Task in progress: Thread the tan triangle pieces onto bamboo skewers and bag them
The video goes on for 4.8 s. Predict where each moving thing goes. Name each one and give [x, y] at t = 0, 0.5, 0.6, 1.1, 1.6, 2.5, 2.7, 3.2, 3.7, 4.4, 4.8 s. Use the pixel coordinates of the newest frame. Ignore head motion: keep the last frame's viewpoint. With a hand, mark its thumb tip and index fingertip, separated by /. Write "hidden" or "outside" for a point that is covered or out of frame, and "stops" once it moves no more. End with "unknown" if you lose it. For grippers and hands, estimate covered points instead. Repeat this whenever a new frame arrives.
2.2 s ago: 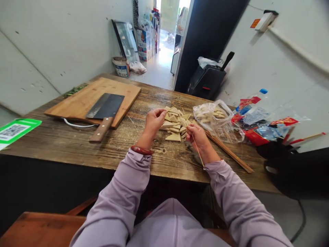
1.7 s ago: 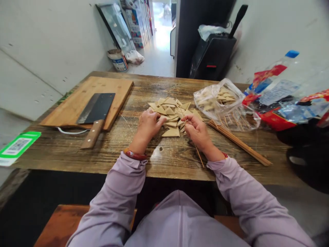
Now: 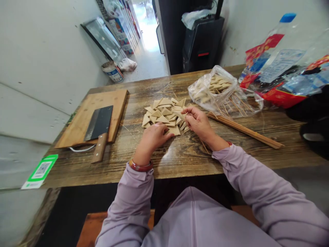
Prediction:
thin bamboo skewer: [194, 128] [192, 128] [193, 132] [190, 141] [187, 140] [188, 141] stops
tan triangle piece: hidden [169, 124] [167, 119] [159, 117] [159, 116] [161, 117] [161, 117] [164, 118] [163, 118] [166, 119] [166, 119]
left hand: [173, 133]/[167, 135] [171, 125]/[169, 124] [168, 120]/[167, 119] [160, 114]/[160, 116] [161, 115]/[159, 114] [162, 115]/[160, 115] [162, 115]/[161, 114] [166, 117]/[165, 115] [162, 115]/[167, 119] [164, 115]/[166, 125] [165, 116]/[167, 127]
right hand: [186, 116]/[182, 114] [184, 120]/[179, 114] [183, 122]/[176, 115] [177, 128]/[174, 131] [175, 130]/[167, 126] [175, 131]/[168, 123] [176, 131]/[167, 124] [175, 130]/[167, 123] [176, 128]/[168, 125] [176, 129]/[173, 130] [175, 128]/[173, 130]

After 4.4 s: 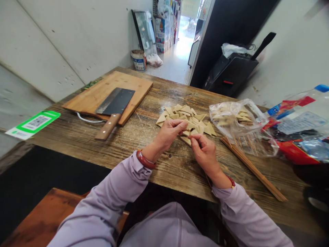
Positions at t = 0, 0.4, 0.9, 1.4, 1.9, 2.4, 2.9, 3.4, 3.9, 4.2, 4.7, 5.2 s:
thin bamboo skewer: [200, 158] [201, 158] [201, 157] [199, 154] [199, 153] [203, 148] [208, 144] [207, 145] [207, 146] [207, 146] [203, 148] [197, 150]
tan triangle piece: [190, 126] [190, 127] [193, 129] [193, 135] [193, 133] [197, 127] [203, 125] [202, 126] [203, 126] [203, 126] [196, 131] [187, 136]
left hand: [191, 122]/[186, 132] [193, 124]/[187, 134] [195, 126]/[189, 134] [186, 116]/[182, 125] [193, 122]/[184, 134] [188, 117]/[187, 124] [180, 123]/[180, 124] [179, 127]/[179, 124] [176, 128]/[179, 125] [177, 130]/[178, 129] [178, 116]/[173, 115] [174, 114]/[174, 112]
right hand: [192, 139]/[188, 139] [192, 139]/[188, 139] [191, 137]/[188, 137] [189, 139]/[185, 140] [190, 137]/[187, 139] [196, 133]/[193, 135] [203, 130]/[200, 133] [201, 131]/[198, 132] [202, 131]/[198, 134] [201, 131]/[198, 132] [196, 136]/[193, 139] [190, 142]/[188, 146]

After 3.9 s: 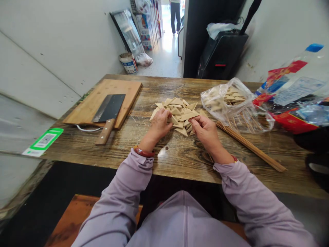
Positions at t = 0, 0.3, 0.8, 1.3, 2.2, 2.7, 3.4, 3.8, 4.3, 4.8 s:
thin bamboo skewer: [198, 133] [198, 133] [194, 136] [189, 139] stops
tan triangle piece: [191, 115] [191, 115] [185, 121] [178, 128] stops
tan triangle piece: hidden hidden [164, 106] [162, 111] [165, 111] [166, 112] [170, 113] stops
left hand: [170, 122]/[172, 119] [170, 124]/[171, 122] [166, 110]/[162, 111] [163, 110]/[162, 107] [165, 110]/[163, 108] [167, 110]/[165, 109] [171, 113]/[170, 110] [167, 109]/[168, 108] [169, 111]/[170, 116] [170, 112]/[171, 117]
right hand: [190, 120]/[189, 123] [190, 120]/[188, 122] [185, 126]/[184, 129] [181, 132]/[181, 137] stops

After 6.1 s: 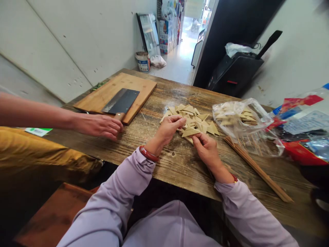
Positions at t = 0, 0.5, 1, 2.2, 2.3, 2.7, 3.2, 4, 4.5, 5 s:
thin bamboo skewer: [198, 146] [201, 149] [201, 151] stops
right hand: [193, 137]/[190, 141] [193, 138]/[188, 138] [193, 139]/[187, 135] stops

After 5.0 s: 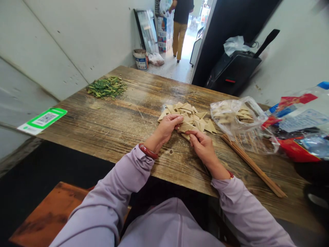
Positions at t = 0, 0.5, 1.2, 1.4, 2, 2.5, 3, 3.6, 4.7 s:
thin bamboo skewer: [198, 150] [200, 151] [200, 148] [202, 147] [213, 162] [212, 161] [210, 158] [209, 158] [218, 159]
tan triangle piece: [187, 128] [189, 126] [191, 123] [194, 123] [210, 133] [209, 136] [204, 136] [204, 136] [213, 136]
tan triangle piece: [186, 120] [188, 121] [190, 118] [194, 118] [211, 129] [210, 132] [203, 124] [205, 128] [214, 128]
left hand: [187, 118]/[182, 124] [189, 117]/[185, 125] [191, 115]/[189, 122] [197, 116]/[192, 123] [217, 130]/[205, 135] [214, 132]/[205, 136] [204, 118]/[198, 126] [207, 126]/[199, 133] [188, 134]/[188, 129]
right hand: [189, 135]/[185, 134] [191, 132]/[187, 133] [192, 130]/[188, 131] [194, 130]/[190, 130] [210, 142]/[204, 144] [207, 141]/[202, 144] [206, 142]/[200, 144] [205, 141]/[200, 144] [214, 140]/[208, 143]

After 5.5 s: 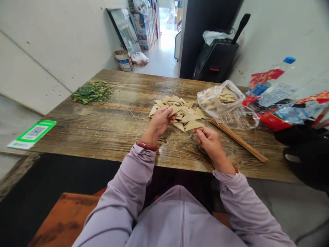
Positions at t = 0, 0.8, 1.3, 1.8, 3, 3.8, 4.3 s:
thin bamboo skewer: [202, 139] [197, 142] stops
tan triangle piece: [193, 126] [188, 130] [187, 130] [188, 129] [188, 128] [186, 128] [186, 128]
tan triangle piece: [190, 118] [184, 123] [184, 123] stops
tan triangle piece: [175, 110] [175, 111] [176, 111] [178, 112] [182, 113] stops
left hand: [176, 108]/[174, 112] [175, 110]/[174, 110] [177, 110]/[175, 110] [178, 111]/[178, 111] [182, 111]/[181, 114] [182, 111]/[181, 117] [183, 110]/[180, 118]
right hand: [196, 130]/[192, 134] [190, 136]/[186, 137] stops

